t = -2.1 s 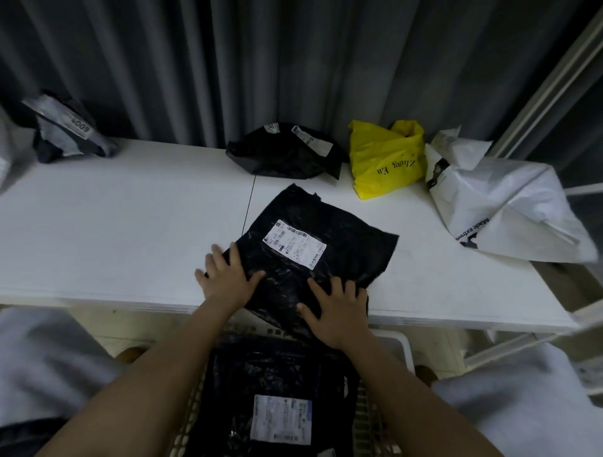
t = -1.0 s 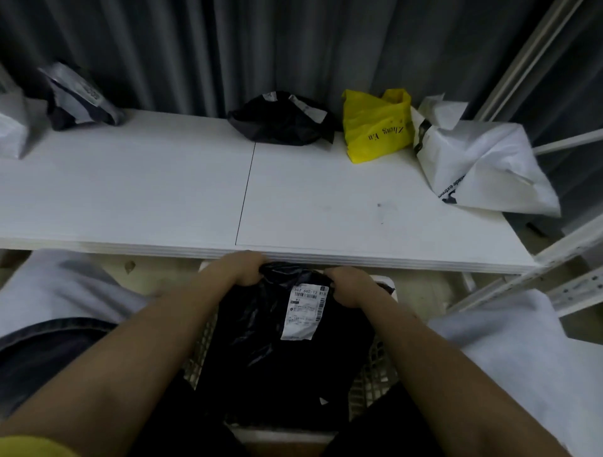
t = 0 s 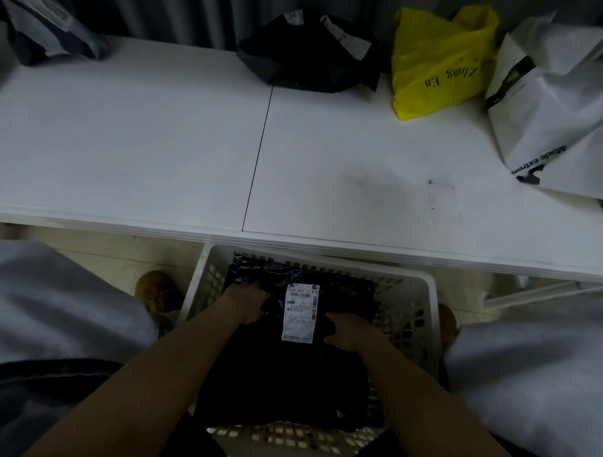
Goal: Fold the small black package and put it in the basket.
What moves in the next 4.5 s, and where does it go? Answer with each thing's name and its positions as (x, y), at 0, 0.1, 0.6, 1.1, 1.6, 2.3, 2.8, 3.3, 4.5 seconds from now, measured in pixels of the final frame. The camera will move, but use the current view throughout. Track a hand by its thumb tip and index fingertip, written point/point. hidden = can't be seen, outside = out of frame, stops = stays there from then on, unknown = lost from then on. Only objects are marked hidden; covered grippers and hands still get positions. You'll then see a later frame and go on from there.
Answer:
glossy black package with white label: (290, 344) (290, 343) (288, 344) (299, 302) stops
black package with 3004 sticker: (309, 54) (309, 54) (309, 54) (309, 54) (309, 54) (311, 48) (309, 83) (320, 157) (311, 178)
left hand: (266, 309)/(269, 289) (267, 307)/(269, 291) (289, 270)/(286, 264) (314, 201)/(301, 200) (294, 116)/(292, 105) (286, 88)/(282, 62) (265, 106)/(262, 85) (250, 169)/(242, 188) (307, 162)/(309, 133)
right hand: (322, 338)/(325, 313) (321, 327)/(321, 312) (316, 296)/(321, 289) (322, 213)/(324, 221) (346, 137)/(335, 138) (349, 108)/(356, 79) (365, 157)/(366, 125) (414, 220)/(409, 232) (309, 162)/(323, 136)

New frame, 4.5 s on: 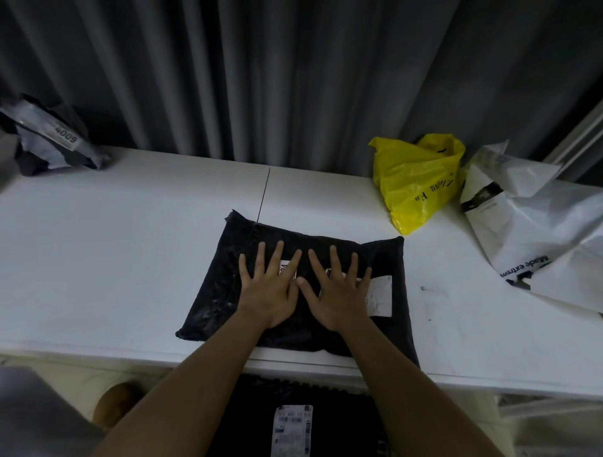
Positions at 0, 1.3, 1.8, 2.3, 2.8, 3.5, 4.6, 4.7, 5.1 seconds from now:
black package with 3004 sticker: (301, 290) (304, 292) (305, 291) (307, 291) (305, 293) (325, 296) stops
left hand: (297, 279)/(298, 245) (299, 282)/(297, 250) (298, 282)/(296, 250) (299, 283)/(296, 251) (299, 283)/(296, 254) (310, 271)/(294, 236) (289, 308)/(281, 268) stops
right hand: (299, 276)/(313, 247) (337, 308)/(350, 280) (342, 276)/(363, 251) (318, 308)/(332, 270) (325, 316)/(342, 275) (323, 287)/(336, 260) (324, 287)/(334, 261) (324, 287)/(334, 259) (300, 321)/(310, 279)

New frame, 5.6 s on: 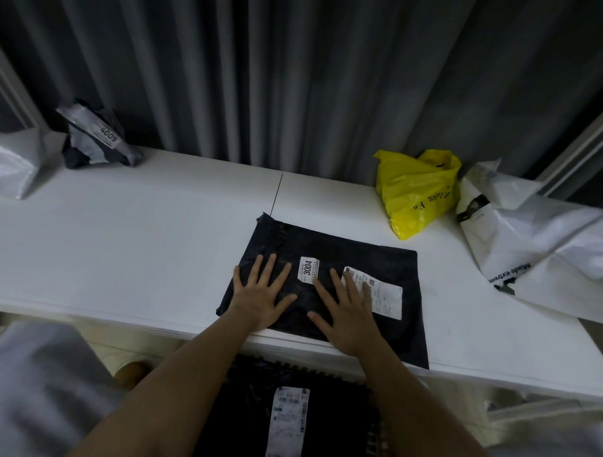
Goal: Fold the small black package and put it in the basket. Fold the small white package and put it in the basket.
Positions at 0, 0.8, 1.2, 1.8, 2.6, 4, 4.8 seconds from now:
black package with 3004 sticker: (328, 287) (314, 301) (312, 348) (288, 455) outside (289, 428) (289, 428)
left hand: (298, 295)/(288, 259) (229, 306)/(221, 289) (215, 391)/(207, 325) (201, 447)/(195, 410) outside/(266, 404) (225, 322)/(207, 336) (39, 220)/(47, 215)
right hand: (310, 308)/(318, 285) (392, 358)/(398, 315) (378, 445)/(380, 396) outside/(364, 440) outside/(271, 430) (239, 319)/(231, 315) (100, 221)/(92, 226)

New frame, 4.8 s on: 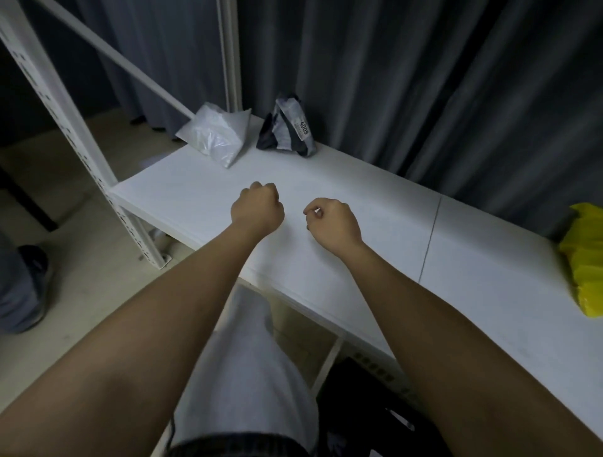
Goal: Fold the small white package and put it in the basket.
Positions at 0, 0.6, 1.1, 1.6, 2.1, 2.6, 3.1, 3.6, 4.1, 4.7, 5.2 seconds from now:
small white package: (217, 133) (216, 133) (216, 160) (335, 212) (465, 264) (452, 301) (445, 315) (432, 307) (430, 301) stops
left hand: (271, 200)/(270, 195) (241, 166)/(229, 154) (232, 189)/(236, 186) (331, 234)/(328, 226) (421, 254)/(426, 251) (449, 254)/(432, 247) (467, 265)/(448, 274) (424, 256)/(405, 251) (456, 297)/(445, 266) (445, 290)/(441, 265) (446, 290)/(441, 265)
right hand: (315, 213)/(305, 214) (270, 171)/(265, 175) (276, 202)/(270, 206) (373, 246)/(380, 230) (516, 299)/(523, 286) (483, 315)/(501, 308) (472, 295)/(469, 284) (531, 299)/(522, 301) (452, 305)/(451, 288) (453, 295)/(450, 270) (455, 297)/(449, 271)

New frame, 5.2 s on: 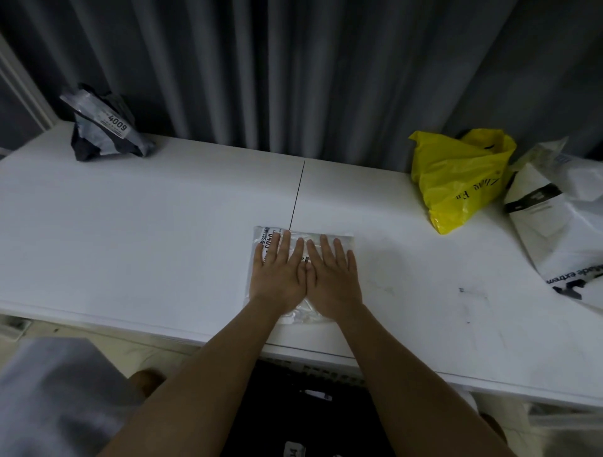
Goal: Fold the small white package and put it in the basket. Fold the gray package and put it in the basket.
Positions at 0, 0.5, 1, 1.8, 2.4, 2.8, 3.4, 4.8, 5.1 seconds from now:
small white package: (302, 274) (303, 276) (303, 276) (303, 277) (302, 278) (302, 279) (301, 279) (294, 287) (294, 287)
left hand: (305, 260)/(300, 233) (307, 263)/(300, 237) (305, 265)/(299, 238) (305, 265)/(299, 239) (305, 268)/(300, 242) (304, 268)/(300, 241) (292, 256)/(275, 227) (105, 157)/(94, 141) (94, 145)/(80, 126)
right hand: (308, 265)/(310, 237) (304, 267)/(311, 239) (305, 268)/(311, 241) (306, 270)/(310, 245) (306, 271)/(310, 247) (307, 260)/(316, 234) (309, 259)/(329, 233) (142, 161)/(143, 153) (109, 141)/(126, 104)

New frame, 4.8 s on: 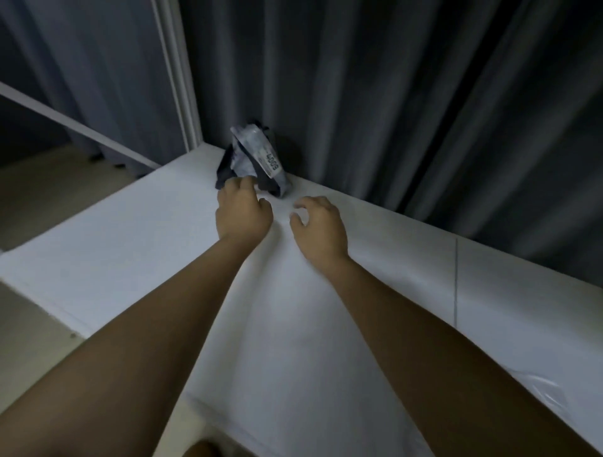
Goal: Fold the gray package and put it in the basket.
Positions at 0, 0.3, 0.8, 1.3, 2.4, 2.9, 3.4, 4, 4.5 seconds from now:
gray package with 4009 sticker: (253, 160) (252, 153) (286, 208) (600, 331) outside outside outside outside outside
left hand: (259, 199)/(251, 178) (245, 180)/(237, 158) (279, 225)/(267, 207) outside/(573, 276) outside outside outside outside outside
right hand: (295, 211)/(296, 200) (256, 177)/(284, 143) (308, 232)/(307, 228) outside unknown

